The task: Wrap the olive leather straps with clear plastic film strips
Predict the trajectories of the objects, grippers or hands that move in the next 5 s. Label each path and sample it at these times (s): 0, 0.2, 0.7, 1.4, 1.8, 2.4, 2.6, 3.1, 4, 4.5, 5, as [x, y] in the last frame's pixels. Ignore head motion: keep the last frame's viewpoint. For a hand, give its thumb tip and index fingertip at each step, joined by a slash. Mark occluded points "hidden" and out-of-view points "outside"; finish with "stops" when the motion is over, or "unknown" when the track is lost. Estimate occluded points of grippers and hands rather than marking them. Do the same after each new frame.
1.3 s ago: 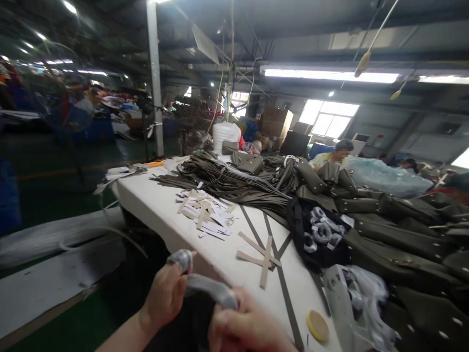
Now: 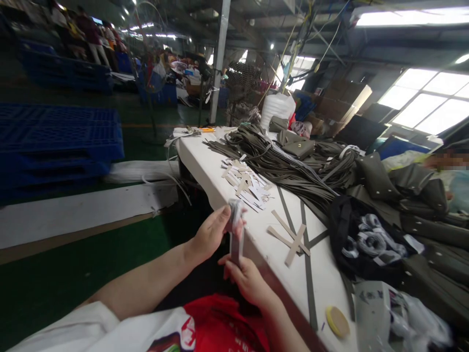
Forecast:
film-wrapped olive leather strap: [236, 223] [241, 233] [241, 233] [236, 245] [247, 233] [241, 295] [242, 275] [229, 305] stops
left hand: [230, 212]/[243, 223] [241, 241]/[240, 228] [236, 209]/[246, 231] [239, 220]/[236, 252] [241, 210]/[253, 229] [256, 271]/[261, 267] [250, 254]/[252, 260] [244, 281]/[241, 290] [242, 277]/[237, 288] stops
right hand: [228, 264]/[221, 268] [251, 270]/[240, 280] [231, 264]/[225, 263] [258, 251]/[252, 268] [257, 238]/[240, 252] [244, 283]/[242, 284] [246, 276]/[245, 275] [259, 265]/[257, 265] [287, 242]/[283, 247] [289, 249]/[287, 250] [289, 249]/[288, 253]

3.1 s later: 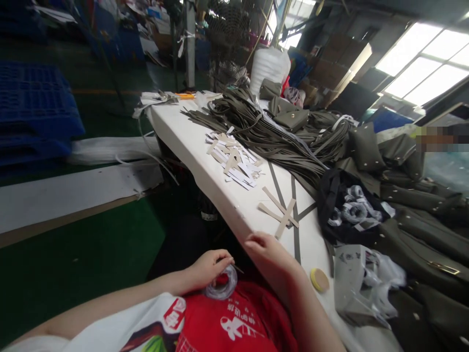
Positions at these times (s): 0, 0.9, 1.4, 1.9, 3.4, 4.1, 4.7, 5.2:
small paper strip: hidden [270, 208] [271, 215] [271, 216] [236, 275] [235, 269] [235, 263] [234, 258]
right hand: [250, 243]/[248, 243] [277, 218]/[273, 222] [279, 224]/[277, 225] [279, 224]/[278, 227] [251, 270]/[258, 277] [238, 268]/[241, 272] [231, 256]/[229, 265] [238, 254]/[237, 256]

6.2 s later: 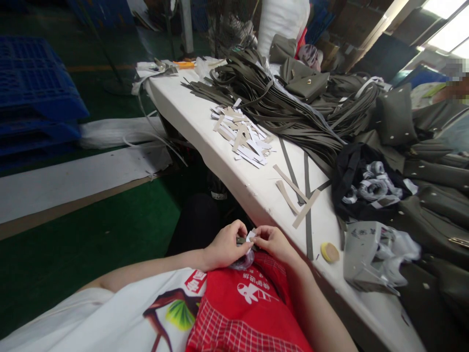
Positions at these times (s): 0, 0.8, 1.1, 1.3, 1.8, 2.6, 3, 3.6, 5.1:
film-wrapped olive leather strap: [243, 257] [253, 246] [258, 242] [260, 247] [264, 254] [261, 239] [258, 238] [261, 235] hidden
small paper strip: [250, 238] [261, 241] [261, 240] [263, 243] [269, 249] [264, 236] [260, 234] [260, 232] hidden
left hand: [251, 242]/[245, 237] [269, 236]/[262, 235] [269, 236]/[261, 233] [269, 237]/[263, 237] [276, 243]/[268, 243] [265, 231]/[263, 229] [263, 230]/[261, 228] [262, 227]/[262, 231] unknown
right hand: [250, 239]/[254, 241] [277, 251]/[268, 242] [386, 270]/[384, 266] [398, 273]/[382, 275] [391, 293]/[379, 293] [273, 241]/[275, 222] [263, 237]/[269, 222] [260, 239]/[265, 219] [282, 228]/[283, 215]

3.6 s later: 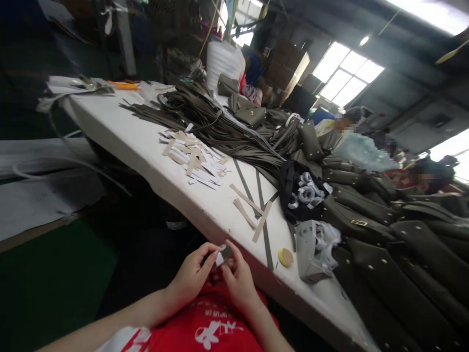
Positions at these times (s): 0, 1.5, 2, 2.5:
right hand: [221, 266]/[225, 243] [242, 247]/[242, 234] [259, 248]/[263, 237] [264, 243]/[259, 233]

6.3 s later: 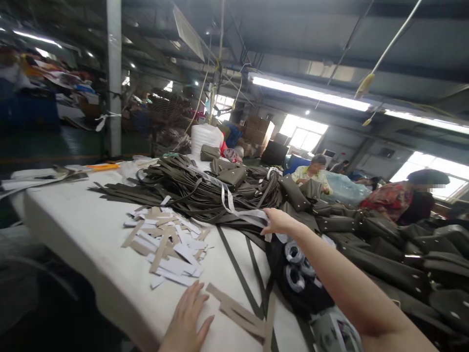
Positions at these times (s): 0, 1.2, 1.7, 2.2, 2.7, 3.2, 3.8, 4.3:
film-wrapped olive leather strap: [253, 216] hidden outside outside outside outside outside outside
clear plastic film strip: [227, 198] [227, 256] stops

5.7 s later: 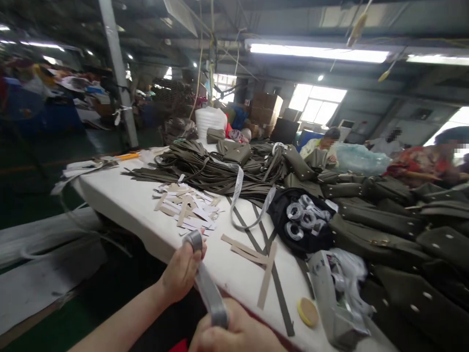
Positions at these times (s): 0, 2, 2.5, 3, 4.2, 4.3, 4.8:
film-wrapped olive leather strap: [204, 277] [194, 246] [214, 279] [208, 270] outside outside outside
left hand: [199, 254]/[206, 254] [184, 226]/[205, 243] [213, 275]/[196, 298] [199, 243]/[214, 268] [181, 320]/[186, 333] [178, 324]/[183, 334] [178, 326]/[184, 336]

